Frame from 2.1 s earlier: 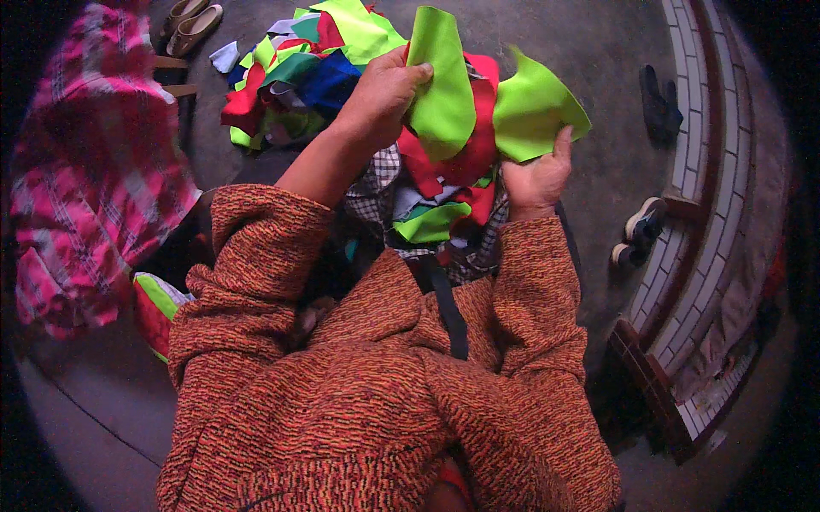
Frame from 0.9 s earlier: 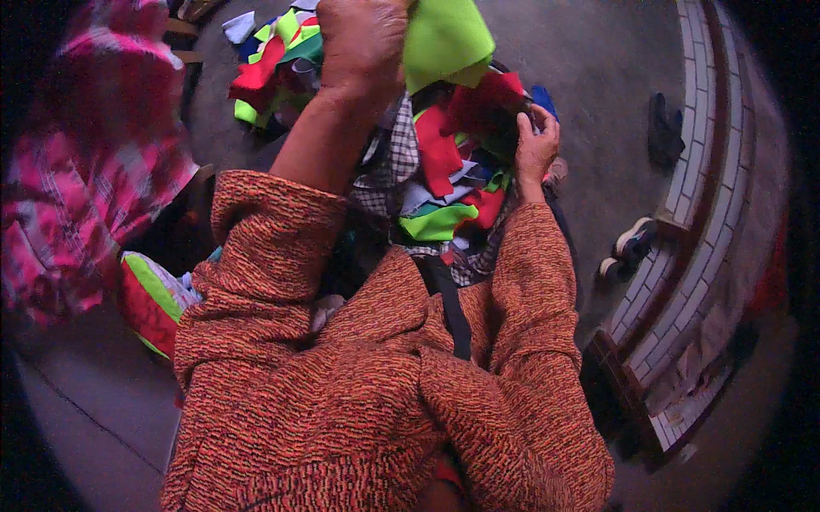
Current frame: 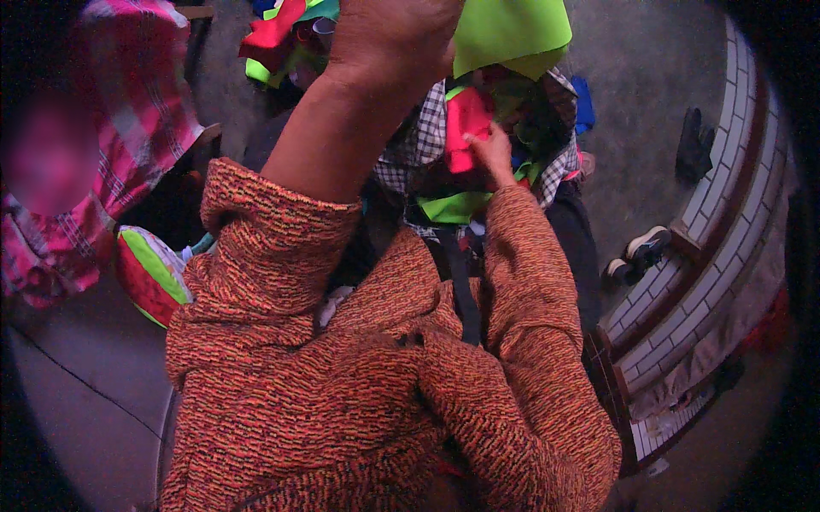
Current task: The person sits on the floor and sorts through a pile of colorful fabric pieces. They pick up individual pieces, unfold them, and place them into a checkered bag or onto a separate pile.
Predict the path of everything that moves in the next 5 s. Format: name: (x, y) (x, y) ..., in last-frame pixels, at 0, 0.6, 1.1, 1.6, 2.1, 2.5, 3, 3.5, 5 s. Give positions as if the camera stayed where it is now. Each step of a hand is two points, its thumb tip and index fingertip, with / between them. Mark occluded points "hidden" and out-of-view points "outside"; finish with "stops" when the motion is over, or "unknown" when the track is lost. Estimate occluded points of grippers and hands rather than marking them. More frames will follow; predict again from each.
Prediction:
neon green fabric piece: (510, 31) (534, 34) (602, 84) outside hidden hidden hidden hidden hidden
red fabric piece: (466, 128) (582, 167) (593, 162) (544, 73) (428, 28) (333, 14) stops
long neon green fabric strip: hidden (480, 133) (480, 133) (480, 133) (480, 133) (494, 141) (507, 150) (596, 179) (625, 231)
left hand: outside outside (615, 138)/(604, 107) (531, 55)/(549, 29) outside (556, 55)/(566, 21) (585, 39)/outside (595, 123)/(579, 83) (566, 199)/(589, 152)
right hand: (465, 134)/(479, 125) (582, 190)/(596, 151) (582, 163)/(603, 131) (590, 159)/(607, 103) (559, 120)/(570, 97) (483, 112)/(500, 112) (511, 133)/(513, 114) (585, 175)/(588, 126) (663, 182)/(629, 138)

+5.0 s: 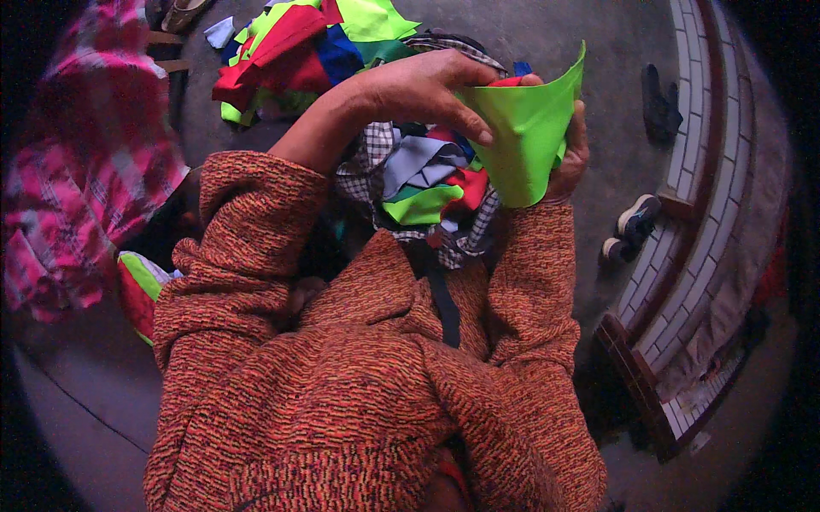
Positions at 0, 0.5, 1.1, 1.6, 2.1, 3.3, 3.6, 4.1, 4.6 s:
long neon green fabric strip: (525, 134) (522, 118) (533, 56) (547, 71) (593, 128) (518, 60) (483, 28) (260, 11) (292, 48)
left hand: (484, 143)/(503, 103) (440, 92)/(440, 83) outside (427, 17)/(427, 8) (497, 144)/(487, 100) outside/(454, 27) outside outside outside
right hand: (582, 105)/(530, 76) (636, 128)/(619, 93) (639, 123)/(644, 117) (635, 129)/(637, 121) (649, 127)/(656, 114) (647, 132)/(646, 119) (622, 108)/(631, 97) (590, 96)/(603, 88) (527, 100)/(529, 86)

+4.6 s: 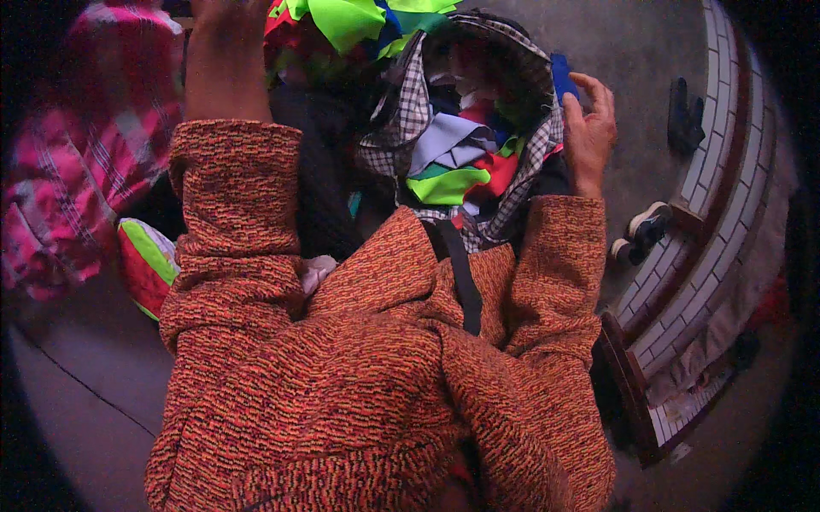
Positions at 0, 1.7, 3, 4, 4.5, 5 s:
bunch of grey, red and dark green fabric: (452, 143) (521, 112) (524, 64) (527, 64) (512, 40) (487, 21)
left hand: outside outside outside (559, 66)/(559, 56) (519, 26)/(544, 6) outside
right hand: (571, 91)/(575, 76) (545, 147)/(548, 102) (584, 87)/(564, 75) (465, 107)/(494, 60) (598, 82)/(595, 53) (572, 78)/(569, 65)

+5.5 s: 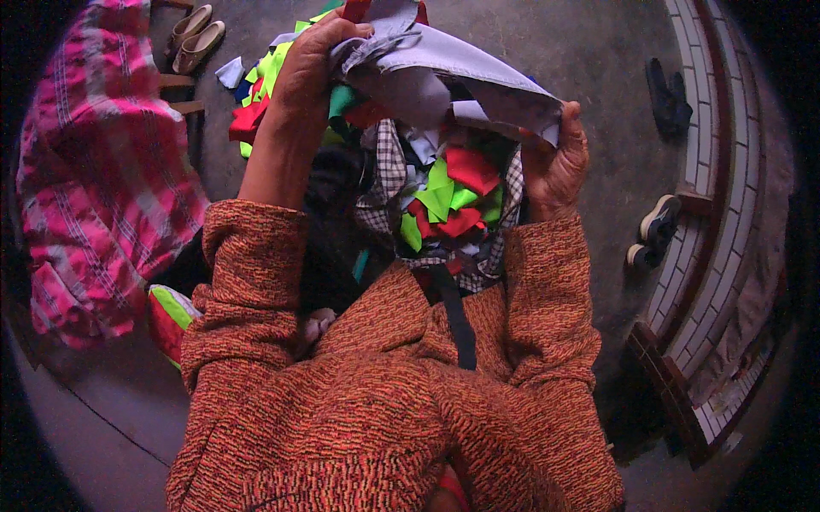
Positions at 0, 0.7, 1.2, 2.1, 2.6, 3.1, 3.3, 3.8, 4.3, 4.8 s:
bunch of grey, red and dark green fabric: (429, 74) (210, 63) (289, 78) (310, 87) stops
bunch of neon green, red and navy scraps: (451, 195) (451, 195) (451, 195) (446, 218) (444, 226) (460, 203) (469, 188) (471, 173) (441, 191) (448, 200)
small neon green fabric piece: hidden hidden hidden hidden hidden hidden hidden (468, 99) (448, 117) (504, 120)
left hand: (361, 29)/(374, 17) (177, 61)/(177, 50) (185, 68)/(178, 60) (450, 116)/(462, 89) (488, 198)/(489, 184) (466, 113)/(462, 90) (440, 64)/(438, 48) (455, 120)/(449, 91) (452, 112)/(438, 98) (475, 133)/(475, 112)
right hand: (580, 115)/(559, 104) (539, 96)/(517, 87) (541, 99)/(531, 93) (451, 172)/(464, 147) (463, 202)/(465, 178) (473, 187)/(470, 160) (488, 187)/(493, 154) (492, 181)/(497, 147) (473, 189)/(466, 152) (570, 127)/(480, 95)

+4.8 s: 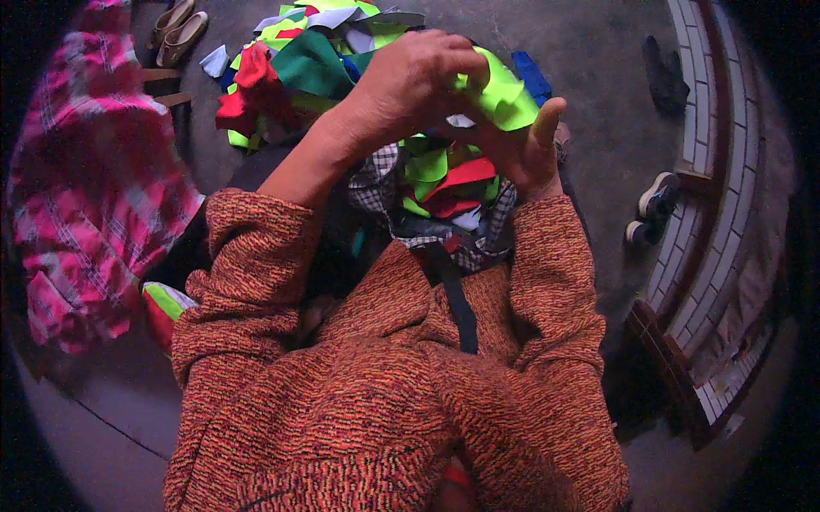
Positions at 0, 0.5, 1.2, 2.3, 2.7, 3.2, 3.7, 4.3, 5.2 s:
bunch of neon green, red and navy scraps: (445, 179) (445, 179) (445, 179) (438, 148) (446, 146) (431, 174) stops
small neon green fabric piece: (500, 92) (524, 67) (496, 68) (405, 14) (384, 40) (389, 43) (372, 13) (384, 47) (467, 99)
light pink fabric piece: hidden (473, 106) hidden hidden hidden hidden hidden (507, 86) (519, 95)
small red fabric piece: hidden hidden hidden (418, 101) (418, 101) (418, 101) (431, 106) (456, 119) hidden
left hand: (470, 105)/(470, 84) (446, 109)/(436, 89) (473, 44)/(475, 41) outside outside outside outside outside (498, 112)/(489, 98)
right hand: (569, 99)/(474, 68) (574, 75)/(542, 53) (568, 75)/(527, 47) (477, 131)/(475, 126) (514, 101)/(505, 94) (441, 144)/(445, 138) (421, 119)/(421, 102) (530, 123)/(539, 121) (518, 100)/(527, 98)

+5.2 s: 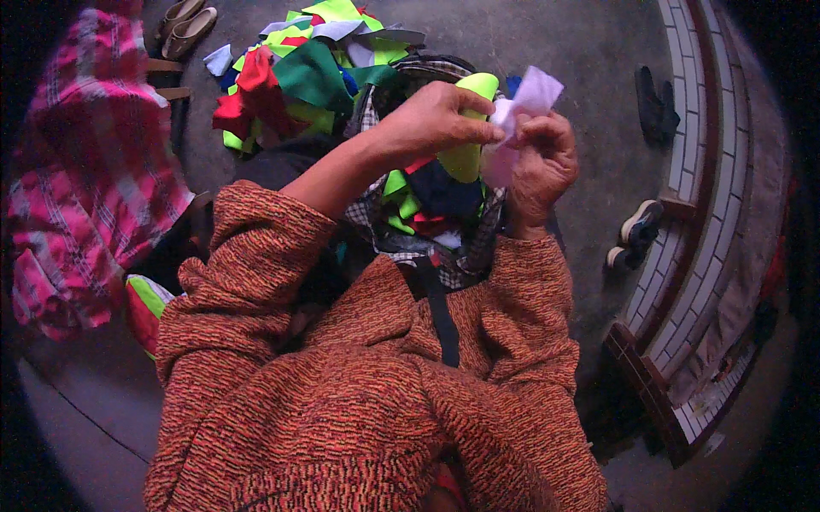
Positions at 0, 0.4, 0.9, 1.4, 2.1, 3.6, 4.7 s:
small neon green fabric piece: (469, 122) (443, 140) hidden hidden hidden hidden hidden
light pink fabric piece: (519, 122) (480, 97) (343, 58) (283, 92) stops
blue and red fabric pieces: hidden hidden (429, 148) (429, 148) (440, 165) (453, 108) (491, 121)
left hand: (497, 136)/(489, 122) (485, 108)/(481, 107) (301, 11)/outside (317, 21)/outside (362, 24)/(353, 20) (435, 39)/(430, 52) (470, 51)/(458, 78)
right hand: (517, 126)/(526, 125) (521, 126)/(498, 85) (559, 107)/(553, 95) (475, 128)/(478, 115) (464, 178)/(463, 170) (474, 147)/(472, 126) (519, 120)/(515, 97)

